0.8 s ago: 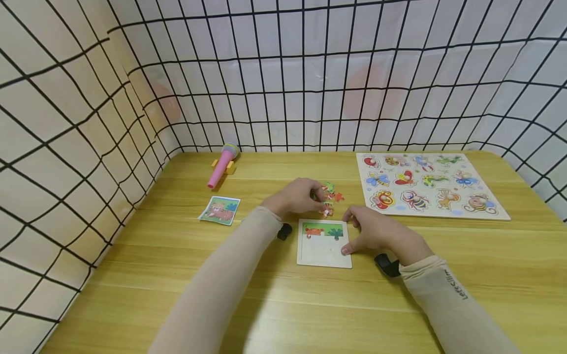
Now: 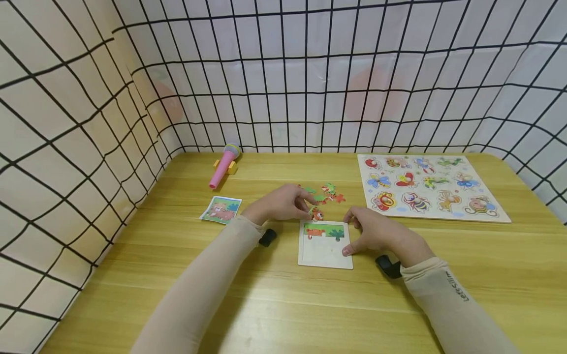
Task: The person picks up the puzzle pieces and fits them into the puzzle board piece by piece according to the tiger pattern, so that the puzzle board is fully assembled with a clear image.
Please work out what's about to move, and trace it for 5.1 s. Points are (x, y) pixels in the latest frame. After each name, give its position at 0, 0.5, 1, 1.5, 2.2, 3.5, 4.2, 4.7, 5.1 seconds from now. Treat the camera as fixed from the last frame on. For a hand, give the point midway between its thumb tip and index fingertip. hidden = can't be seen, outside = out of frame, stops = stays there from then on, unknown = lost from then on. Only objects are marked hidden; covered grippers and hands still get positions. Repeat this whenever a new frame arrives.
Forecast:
tiger face puzzle piece: (316, 214) (312, 217) (315, 227) (313, 233) stops
left hand: (318, 213) (311, 215) (311, 227) (309, 235) (311, 234) (317, 235) (310, 229) stops
right hand: (346, 237) (344, 234) (345, 229) (347, 234) (346, 234) (346, 233) (345, 227) (344, 204) (340, 198)

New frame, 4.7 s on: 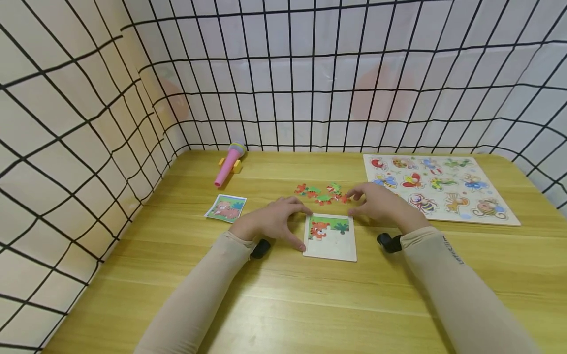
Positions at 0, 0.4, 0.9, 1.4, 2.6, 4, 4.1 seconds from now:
orange tiger torso puzzle piece: (344, 199) (343, 198) (347, 196) (347, 199) (336, 234) (329, 236) (329, 236)
right hand: (349, 204) (345, 198) (344, 198) (348, 200) (340, 227) (332, 234) (332, 234)

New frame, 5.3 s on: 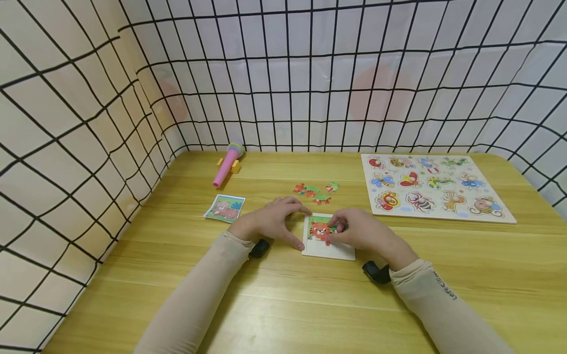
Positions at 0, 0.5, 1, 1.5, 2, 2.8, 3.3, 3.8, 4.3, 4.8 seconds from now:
left hand: (313, 231) (316, 226) (315, 226) (315, 226) (315, 226) (315, 226) (315, 226) (314, 226) (306, 198) (308, 186)
right hand: (331, 234) (331, 234) (331, 234) (331, 235) (331, 235) (332, 233) (345, 237) stops

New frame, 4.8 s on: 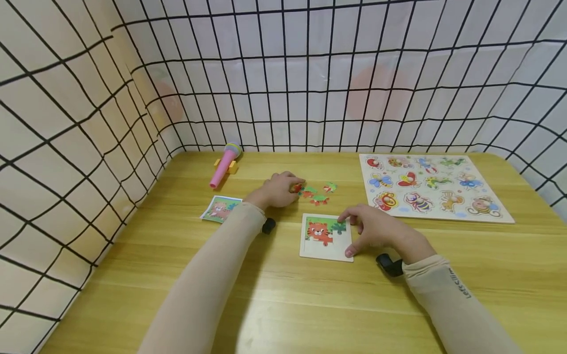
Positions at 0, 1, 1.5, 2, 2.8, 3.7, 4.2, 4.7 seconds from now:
orange tiger tail puzzle piece: (297, 187) (290, 191) (290, 196) (314, 207) (337, 235) stops
left hand: (306, 187) (299, 192) (296, 197) (320, 210) (341, 239) (340, 238) (342, 238) (345, 239)

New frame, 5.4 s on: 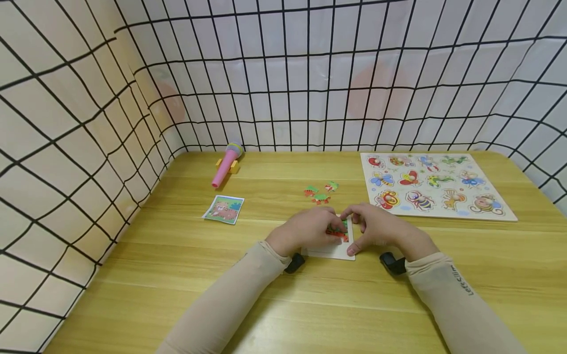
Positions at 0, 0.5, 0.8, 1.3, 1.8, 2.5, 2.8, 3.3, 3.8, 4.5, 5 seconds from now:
green corner puzzle piece with tiger leg: (311, 191) (311, 191) (311, 191) (311, 191) (311, 191) (311, 191) (311, 191) (311, 191) (308, 191) (308, 200) (319, 205)
left hand: (345, 238) (327, 233) (317, 229) (311, 227) (311, 228) (312, 207) (312, 191) (314, 190) (310, 191) (315, 202) (324, 209)

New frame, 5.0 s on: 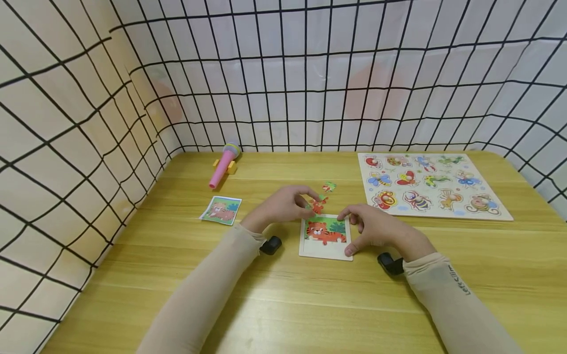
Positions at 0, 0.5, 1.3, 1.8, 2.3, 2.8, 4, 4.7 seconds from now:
green corner puzzle piece with tiger leg: (316, 206) (321, 228) (332, 241) (333, 245) (337, 246) stops
left hand: (321, 209) (327, 226) (332, 237) (333, 247) (338, 248) stops

